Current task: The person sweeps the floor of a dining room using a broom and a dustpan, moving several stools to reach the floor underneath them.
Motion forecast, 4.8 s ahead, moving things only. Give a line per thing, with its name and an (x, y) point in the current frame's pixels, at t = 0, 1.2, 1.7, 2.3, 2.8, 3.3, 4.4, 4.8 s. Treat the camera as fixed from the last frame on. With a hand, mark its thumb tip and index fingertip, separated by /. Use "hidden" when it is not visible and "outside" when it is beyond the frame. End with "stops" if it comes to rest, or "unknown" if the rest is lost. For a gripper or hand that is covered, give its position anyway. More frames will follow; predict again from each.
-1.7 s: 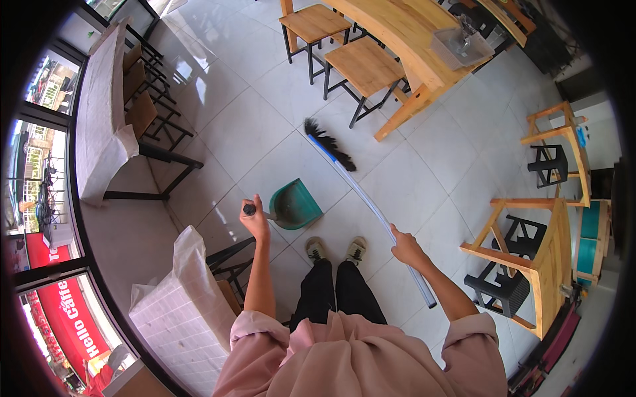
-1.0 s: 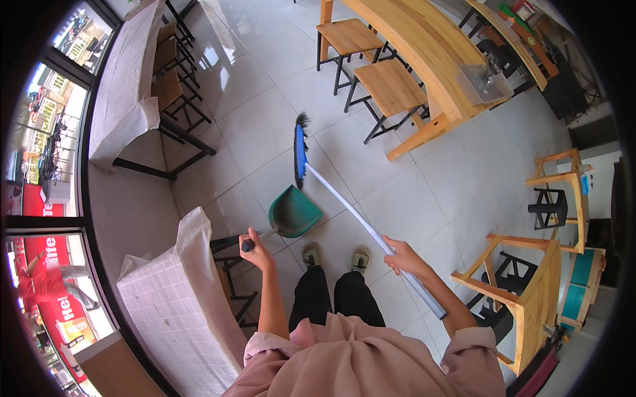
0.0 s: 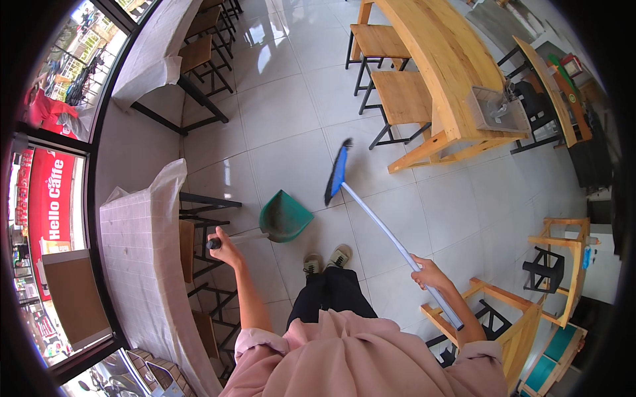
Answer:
blue broom with black bristles: (370, 213) (445, 249) (467, 227) (462, 240) (435, 242) (434, 256) (442, 257) (394, 262)
green long-handled dustpan: (283, 218) (356, 219) (395, 217) (403, 219) (396, 217) (393, 218) (378, 217) (373, 221)
left hand: (218, 228)/(225, 238) (328, 200)/(324, 214) (370, 198)/(366, 211) (392, 196)/(386, 208) (385, 191)/(381, 204) (382, 193)/(377, 205) (367, 191)/(361, 202) (370, 192)/(363, 203)
right hand: (414, 277)/(411, 255) (465, 317)/(470, 294) (468, 254)/(470, 248) (474, 290)/(475, 273) (439, 295)/(444, 277) (454, 316)/(455, 293) (445, 295)/(450, 279) (418, 316)/(417, 295)

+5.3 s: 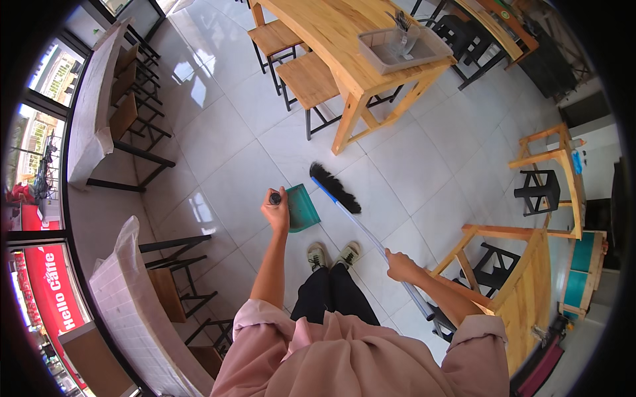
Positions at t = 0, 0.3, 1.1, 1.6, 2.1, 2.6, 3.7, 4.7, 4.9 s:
blue broom with black bristles: (363, 228) (343, 248) (466, 207) (487, 166) (484, 126) (496, 93) (435, 9) (411, 11) (412, 6)
green long-handled dustpan: (299, 208) (294, 216) (408, 190) (456, 159) (463, 124) (482, 90) (438, 11) (403, 2) (404, 2)
left hand: (281, 189)/(278, 201) (280, 189)/(276, 202) (377, 158)/(373, 172) (430, 128)/(428, 141) (445, 103)/(445, 114) (466, 72)/(466, 81) (425, 5)/(429, 12) (400, 3)/(405, 8) (397, 2)/(402, 6)
right hand: (394, 271)/(390, 253) (399, 286)/(388, 266) (470, 248)/(471, 247) (495, 199)/(492, 195) (504, 152)/(498, 145) (515, 115)/(512, 113) (452, 20)/(451, 20) (440, 18)/(436, 19) (440, 12)/(434, 14)

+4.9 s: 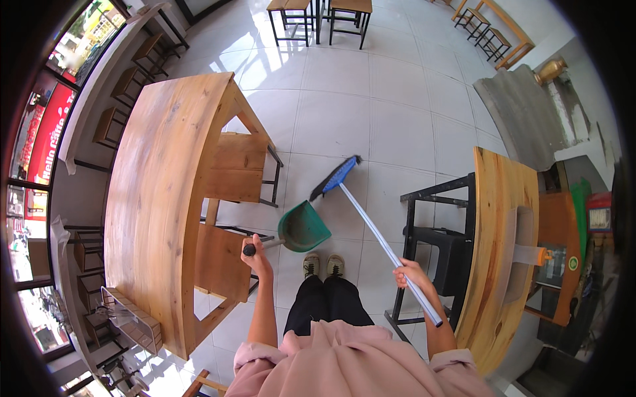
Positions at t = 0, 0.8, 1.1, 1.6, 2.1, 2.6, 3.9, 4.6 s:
blue broom with black bristles: (366, 218) (376, 251) (381, 239) (381, 230) (379, 265) (322, 213) (377, 229) (419, 273)
green long-handled dustpan: (301, 228) (306, 214) (306, 219) (319, 210) (306, 221) (296, 255) (299, 226) (350, 212)
left hand: (255, 236)/(258, 247) (263, 212)/(264, 223) (273, 208)/(271, 222) (280, 211)/(280, 222) (263, 255)/(267, 264) (253, 301)/(259, 310) (261, 225)/(250, 230) (430, 219)/(423, 214)
right hand: (393, 272)/(390, 259) (383, 305)/(383, 297) (392, 300)/(394, 295) (388, 280)/(391, 283) (389, 334)/(389, 322) (343, 270)/(343, 264) (399, 258)/(405, 248) (461, 284)/(466, 286)

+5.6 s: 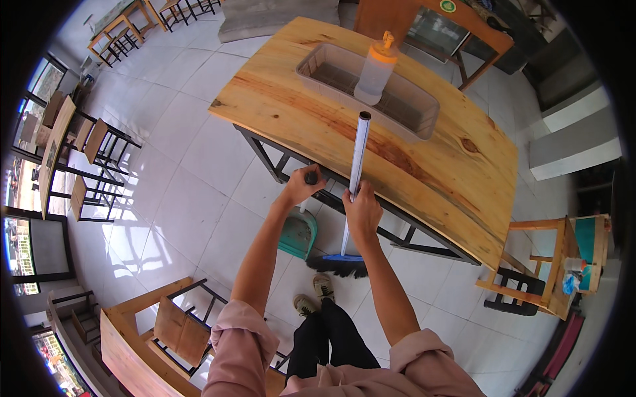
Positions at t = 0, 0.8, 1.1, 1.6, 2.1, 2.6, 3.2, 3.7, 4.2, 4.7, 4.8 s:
blue broom with black bristles: (350, 213) (348, 213) (355, 214) (371, 212) (372, 223) stops
wooden stool with black legs: (183, 331) (183, 331) (183, 331) (183, 331) (183, 331) (183, 331) (183, 331) (186, 328) (188, 330) (174, 288) (172, 270)
left hand: (325, 182)/(317, 179) (329, 195)/(327, 181) (325, 195)/(318, 178) (334, 190)/(330, 179) (381, 209)/(384, 192) (249, 359)/(246, 357) (215, 354)/(213, 353) (198, 349)/(208, 343) (209, 351)/(212, 340) (191, 316)/(198, 305) (186, 299)/(194, 289)
right hand: (348, 192)/(361, 188) (344, 178)/(355, 177) (363, 182)/(375, 184) (399, 189)/(409, 194) (412, 213)/(425, 205) (373, 295)/(375, 288) (207, 314)/(210, 310) (179, 312)/(186, 305) (183, 307)/(190, 299) (185, 258)/(194, 251) (187, 242)/(196, 236)

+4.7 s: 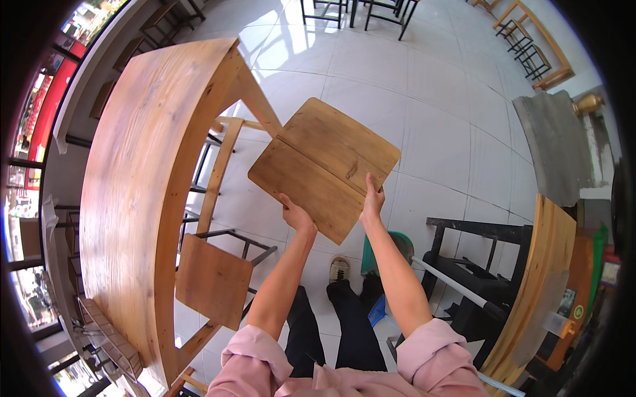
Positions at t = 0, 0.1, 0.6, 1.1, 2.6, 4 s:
wooden stool with black legs: (325, 167) (350, 159) (397, 150) stops
wooden stool with black legs: (213, 281) (213, 281) (213, 281) (213, 281) (223, 287) (257, 341)
left hand: (281, 194)/(294, 194) (304, 180)/(314, 182) (354, 158)/(359, 161) (360, 157)/(360, 162) (209, 303)/(207, 305) (238, 340)/(234, 336)
right hand: (370, 173)/(371, 176) (392, 171)/(391, 174) (425, 171)/(424, 174) (425, 174)/(425, 178) (227, 254)/(241, 242) (296, 341)/(307, 338)

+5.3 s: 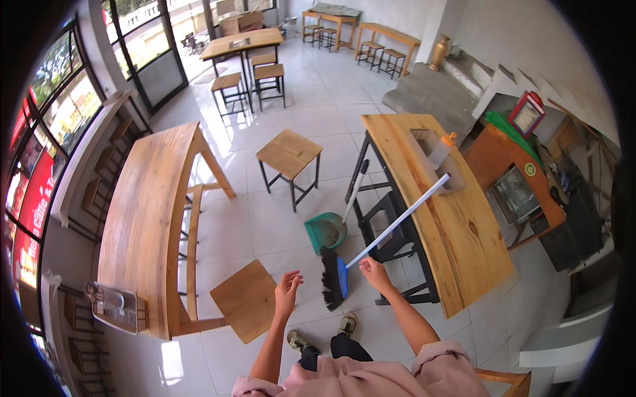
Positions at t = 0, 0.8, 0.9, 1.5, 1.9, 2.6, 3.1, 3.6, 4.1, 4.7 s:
blue broom with black bristles: (376, 243) (383, 247) (381, 248) (378, 260) (380, 248) (349, 194) (335, 195) (319, 179) (281, 173) (246, 203)
green long-handled dustpan: (327, 232) (327, 232) (327, 232) (329, 233) (308, 234) (284, 250) (263, 249) (254, 254) (238, 266) (242, 264)
left hand: (298, 277)/(299, 272) (370, 187)/(362, 168) (371, 181)/(363, 163) (352, 175)/(350, 169) (314, 169)/(306, 166) (224, 195)/(219, 206) (208, 214)/(214, 222) (195, 230)/(203, 234) (198, 253)/(207, 256) (220, 246)/(229, 247)
right hand: (360, 267)/(362, 265) (414, 214)/(414, 212) (412, 216)/(412, 216) (404, 234)/(404, 236) (404, 222)/(405, 226) (366, 170)/(365, 169) (365, 169)/(362, 166) (346, 142)/(342, 139) (295, 135)/(293, 133) (281, 180)/(277, 178)

